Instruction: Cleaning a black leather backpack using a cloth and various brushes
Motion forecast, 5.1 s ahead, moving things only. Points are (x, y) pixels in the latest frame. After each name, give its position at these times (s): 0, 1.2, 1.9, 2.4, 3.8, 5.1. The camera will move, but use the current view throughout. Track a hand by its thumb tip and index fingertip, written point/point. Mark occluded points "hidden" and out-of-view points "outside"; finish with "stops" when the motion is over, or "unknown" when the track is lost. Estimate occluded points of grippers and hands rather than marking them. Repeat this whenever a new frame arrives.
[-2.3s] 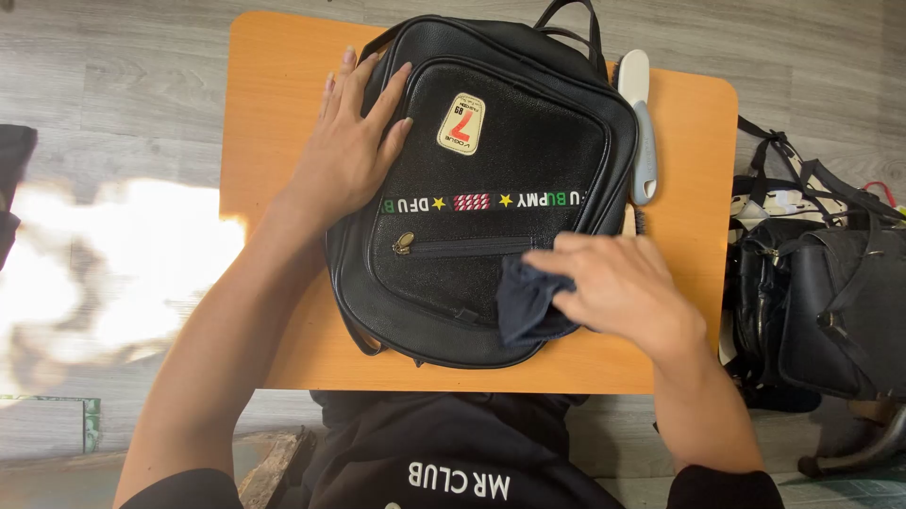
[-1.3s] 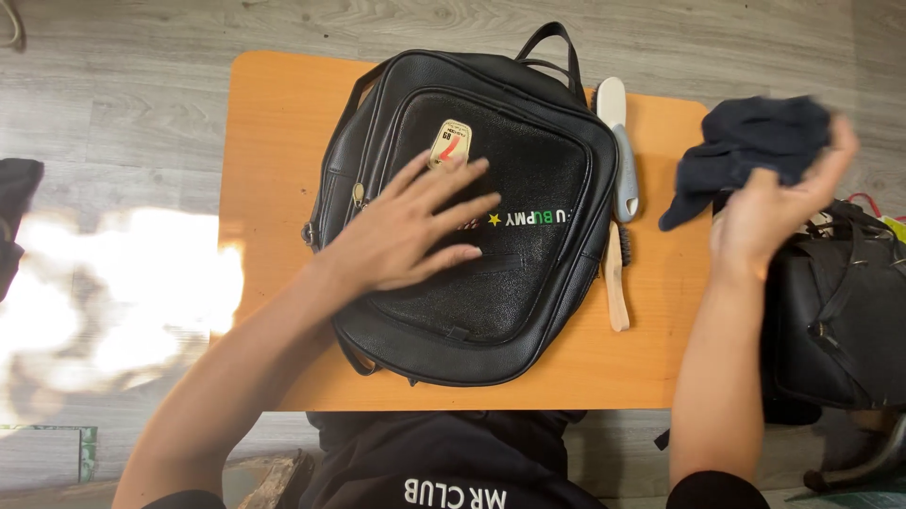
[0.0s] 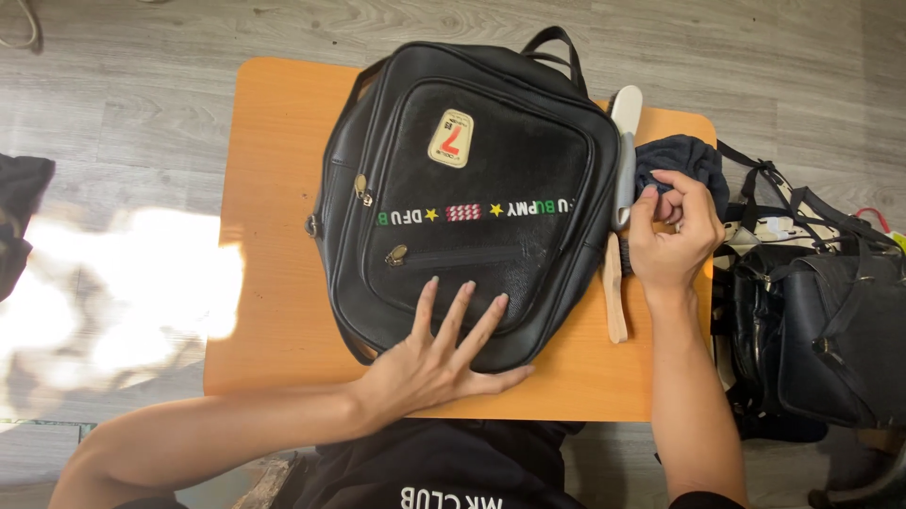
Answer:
black leather backpack: (467, 206) (343, 101) (412, 162) (419, 176) stops
dark navy cloth: (682, 173) (687, 174) (691, 175) (682, 176) (672, 178) (673, 189)
left hand: (480, 359)/(536, 367) (233, 165)/(161, 147) (271, 234)/(260, 215) (418, 230)/(393, 189) (245, 83)/(241, 83) (344, 142)/(337, 150)
right hand: (654, 191)/(656, 176) (649, 188)/(647, 179) (651, 188)/(644, 177) (644, 186)/(636, 179) (639, 188)/(633, 180) (587, 282)/(562, 274)

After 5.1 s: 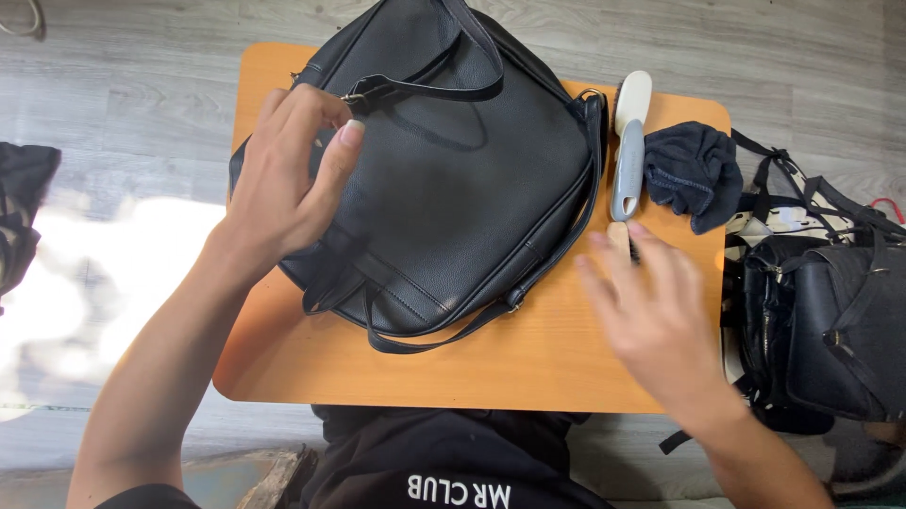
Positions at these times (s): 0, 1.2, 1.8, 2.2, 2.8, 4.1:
black leather backpack: (432, 167) (432, 167) (425, 166) (424, 168) (411, 169) (438, 184)
small wooden brush: (621, 246) (621, 246) (621, 246) (621, 246) (621, 246) (621, 274)
left hand: (354, 129)/(346, 137) (372, 154)/(358, 153) (376, 162)/(361, 147) (420, 119)/(396, 72) (276, 20)/(247, 23) outside/(333, 17)
right hand: (601, 272)/(575, 264) (433, 418)/(411, 400) (521, 438)/(486, 395) (485, 279)/(483, 236) (479, 301)/(478, 233) (619, 293)/(640, 297)

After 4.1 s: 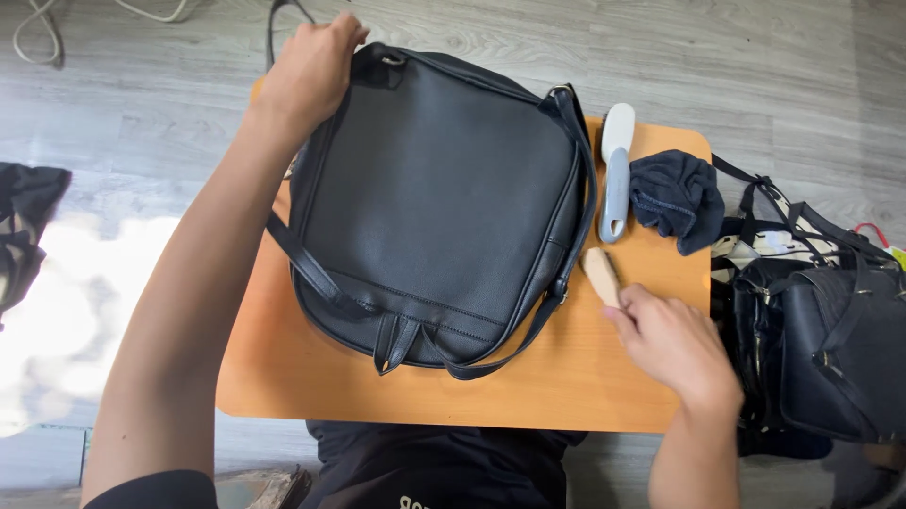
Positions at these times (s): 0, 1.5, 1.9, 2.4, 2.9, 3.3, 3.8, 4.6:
black leather backpack: (436, 205) (433, 212) (431, 209) (435, 211) (434, 208) (440, 226) (441, 236) (443, 234)
small wooden brush: (609, 290) (588, 218) (595, 211) (588, 211) (583, 210) (590, 206) (645, 197) (579, 272)
left hand: (355, 36)/(341, 53) (352, 86)/(352, 67) (353, 80)/(347, 58) (408, 80)/(390, 47) (388, 53)/(377, 60) (374, 67)/(368, 73) (366, 84)/(359, 89) (363, 85)/(336, 107)
right hand: (609, 310)/(630, 314) (575, 221)/(594, 226) (580, 219)/(597, 240) (577, 221)/(594, 241) (577, 219)/(596, 242) (582, 216)/(599, 237) (636, 210)/(641, 211) (637, 234)/(647, 216)

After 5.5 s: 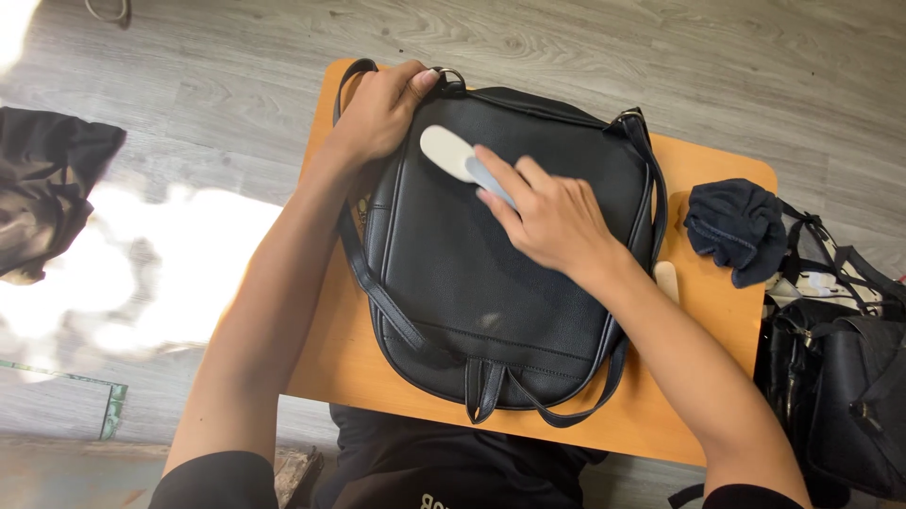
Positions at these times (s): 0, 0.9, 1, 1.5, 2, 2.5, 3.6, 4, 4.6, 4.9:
white and grey brush: (477, 168) (457, 193) (471, 164) (486, 174) (465, 249) (494, 296) (503, 231) (553, 155) (576, 188) (594, 215)
left hand: (434, 73)/(406, 101) (431, 71)/(405, 99) (432, 70)/(405, 98) (430, 71)/(405, 99) (432, 71)/(406, 98) (428, 68)/(423, 85) (435, 74)/(411, 97) stops
right hand: (490, 195)/(486, 143) (476, 205)/(465, 157) (477, 210)/(463, 164) (481, 223)/(473, 178) (479, 290)/(457, 245) (514, 320)/(491, 286) (512, 262)/(502, 225) (532, 194)/(539, 146) (566, 221)/(566, 177) (584, 250)/(586, 204)

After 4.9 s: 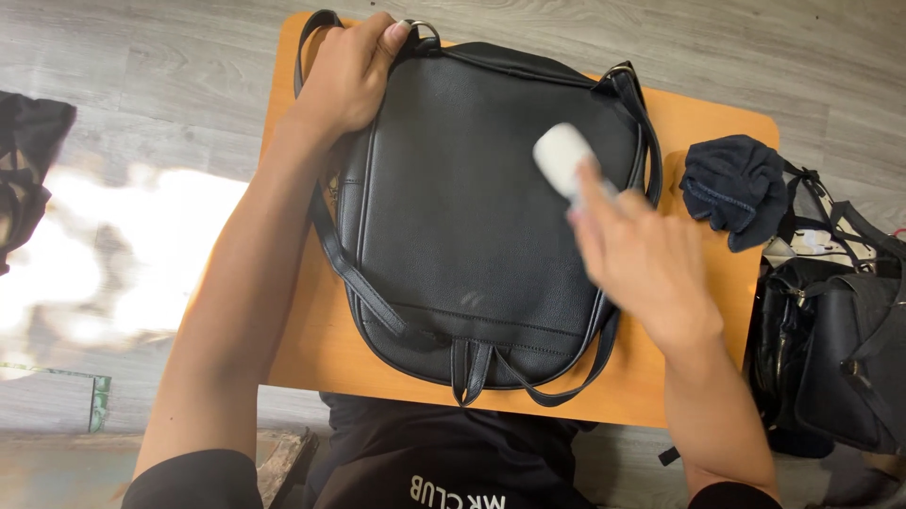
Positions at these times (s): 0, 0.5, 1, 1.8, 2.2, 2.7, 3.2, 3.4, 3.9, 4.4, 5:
white and grey brush: (582, 184) (517, 251) (586, 158) (578, 238) (640, 176) (637, 145) (658, 152) (632, 198) (612, 267) (604, 312) (608, 316)
right hand: (572, 223)/(574, 172) (540, 267)/(505, 226) (569, 207)/(566, 153) (597, 262)/(574, 222) (623, 219)/(631, 170) (613, 185)/(622, 139) (639, 196)/(646, 149) (640, 229)/(620, 183) (630, 294)/(611, 263) (630, 326)/(608, 286) (632, 349)/(608, 305)

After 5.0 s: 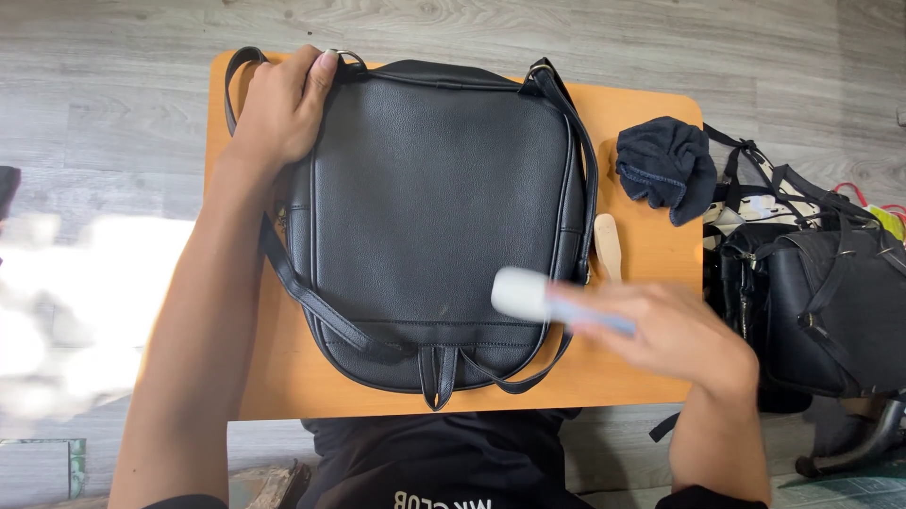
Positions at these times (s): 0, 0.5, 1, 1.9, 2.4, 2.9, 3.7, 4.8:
white and grey brush: (556, 304) (492, 284) (504, 202) (425, 244) (431, 253) (459, 192) (438, 272) (418, 256)
right hand: (582, 331)/(555, 293) (521, 291)/(499, 249) (500, 255)/(489, 203) (447, 266)/(416, 230) (446, 279)/(425, 243) (457, 246)/(439, 198) (462, 289)/(437, 241) (446, 289)/(419, 247)

